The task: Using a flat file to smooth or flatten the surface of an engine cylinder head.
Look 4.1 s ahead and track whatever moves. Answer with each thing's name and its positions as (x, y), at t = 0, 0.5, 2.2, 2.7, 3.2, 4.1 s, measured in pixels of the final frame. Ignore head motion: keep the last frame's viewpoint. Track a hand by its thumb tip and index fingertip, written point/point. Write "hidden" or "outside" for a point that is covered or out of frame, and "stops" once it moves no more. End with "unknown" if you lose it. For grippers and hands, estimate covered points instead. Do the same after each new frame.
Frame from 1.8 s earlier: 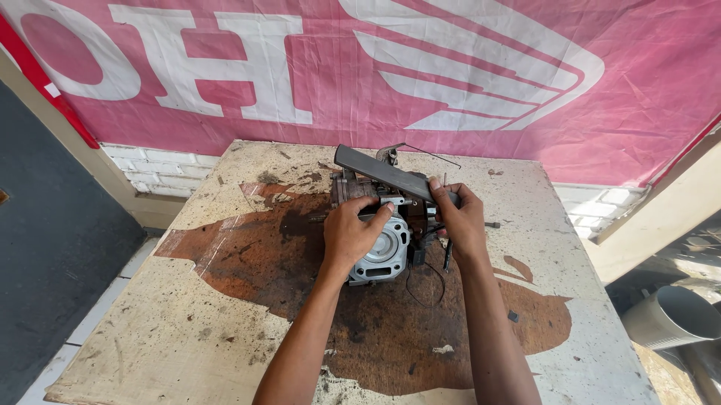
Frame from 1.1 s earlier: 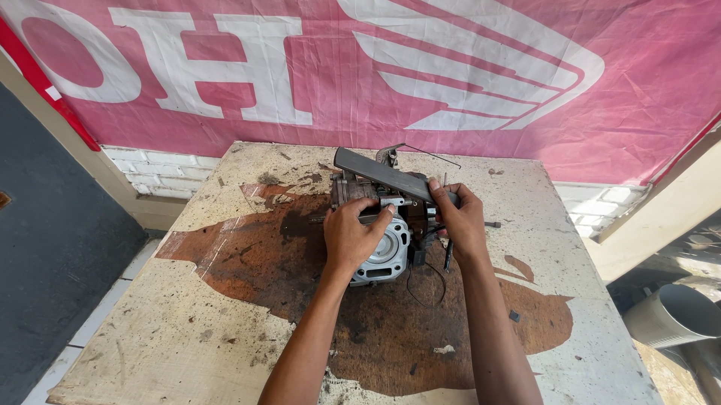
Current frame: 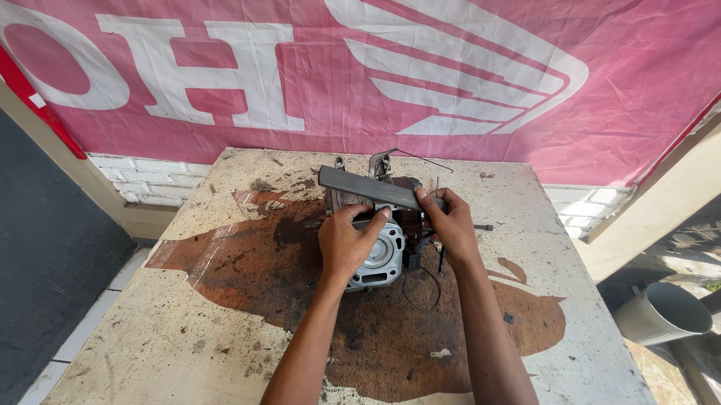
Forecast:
left hand: (384, 215)/(374, 213) (383, 224)/(370, 215) (391, 353)/(386, 332) unknown
right hand: (419, 189)/(424, 206) (408, 195)/(416, 205) (406, 194)/(420, 205) (401, 194)/(413, 207) (404, 196)/(413, 208) (410, 196)/(416, 208)

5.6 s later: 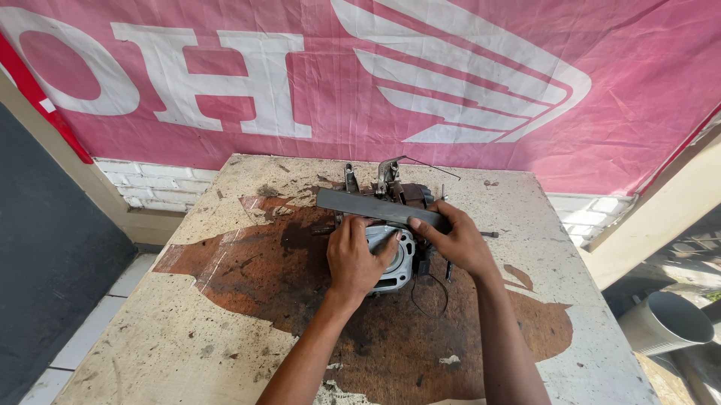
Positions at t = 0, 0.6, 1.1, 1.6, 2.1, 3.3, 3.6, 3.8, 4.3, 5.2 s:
right hand: (411, 224)/(420, 226) (408, 221)/(417, 219) (413, 220)/(426, 222) (422, 218)/(434, 225) (422, 209)/(430, 224) (420, 213)/(438, 217) (405, 213)/(426, 216) (416, 210)/(434, 215) (405, 212)/(424, 216) (407, 213)/(421, 216)

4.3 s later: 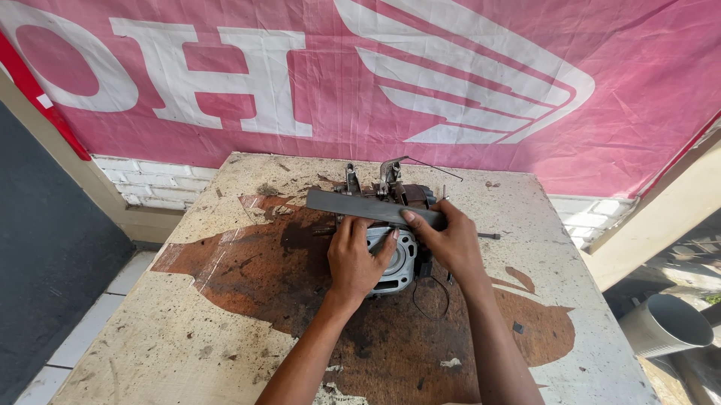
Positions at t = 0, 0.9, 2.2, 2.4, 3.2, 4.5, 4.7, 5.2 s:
flat grey metal file: (375, 209) (378, 210) (378, 215) (387, 214) (391, 215) (389, 215) (368, 216) (375, 216)
right hand: (406, 214)/(425, 219) (409, 215)/(423, 218) (408, 215)/(426, 209) (415, 215)/(433, 212) (419, 213)/(436, 205) (419, 211)/(428, 205) (406, 215)/(419, 210) (404, 217)/(424, 212)

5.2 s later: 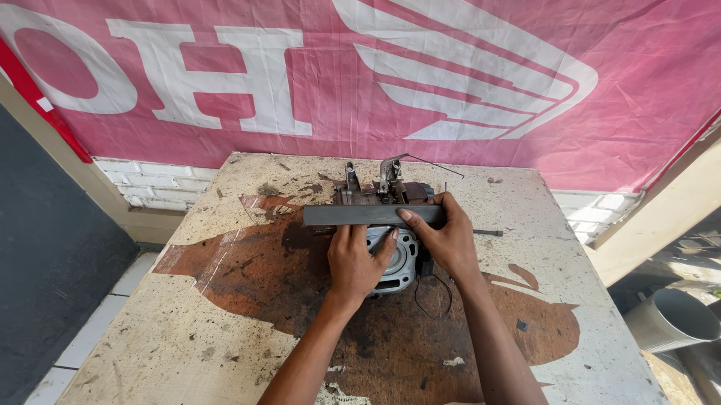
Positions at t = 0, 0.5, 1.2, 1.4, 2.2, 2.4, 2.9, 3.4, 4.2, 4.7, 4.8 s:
flat grey metal file: (374, 215) (389, 215) (379, 216) (391, 217) (377, 218) (379, 219) (382, 218) (375, 219) (373, 218) (381, 219) (395, 215)
right hand: (403, 215)/(424, 210) (413, 208)/(428, 210) (399, 215)/(429, 209) (407, 214)/(434, 210) (415, 211)/(423, 212) (410, 218)/(424, 211) (418, 215)/(426, 212) (416, 217)/(424, 217) (403, 225)/(421, 219) (409, 223)/(426, 219) (421, 222)/(438, 219)

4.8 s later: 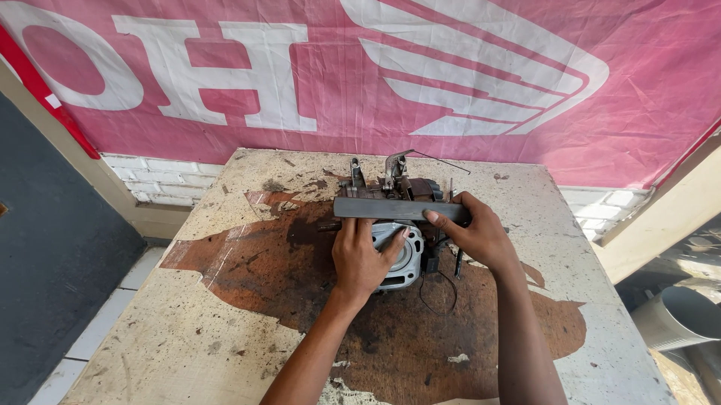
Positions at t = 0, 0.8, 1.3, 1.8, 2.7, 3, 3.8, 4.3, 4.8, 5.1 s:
flat grey metal file: (401, 209) (400, 212) (394, 218) (390, 217) (392, 212) (389, 215) (395, 213) (376, 215) (385, 216) (386, 215)
right hand: (427, 216)/(444, 213) (423, 219)/(440, 219) (419, 217)/(439, 205) (420, 213)/(439, 196) (423, 211)/(439, 200) (419, 215)/(436, 204) (424, 215)/(440, 205) (408, 218)/(428, 206) stops

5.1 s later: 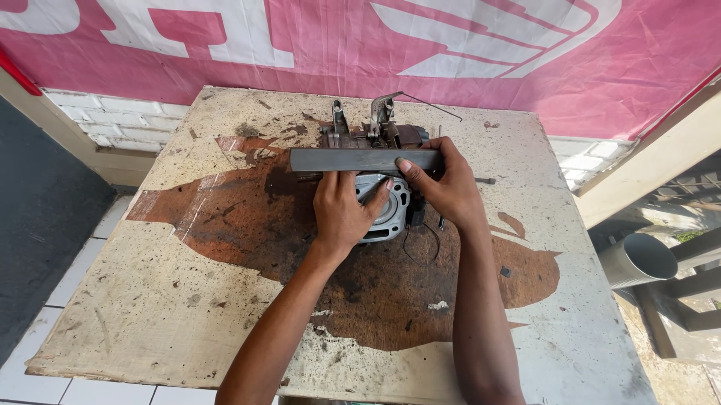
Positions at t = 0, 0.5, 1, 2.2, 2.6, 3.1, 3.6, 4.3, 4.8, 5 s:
right hand: (397, 163)/(416, 152) (387, 165)/(410, 149) (398, 161)/(419, 148) (398, 159)/(411, 148) (394, 161)/(408, 157) (395, 162)/(410, 156) (410, 156)/(421, 142) (394, 158)/(407, 145) (388, 162)/(406, 147) (398, 159)/(415, 144)

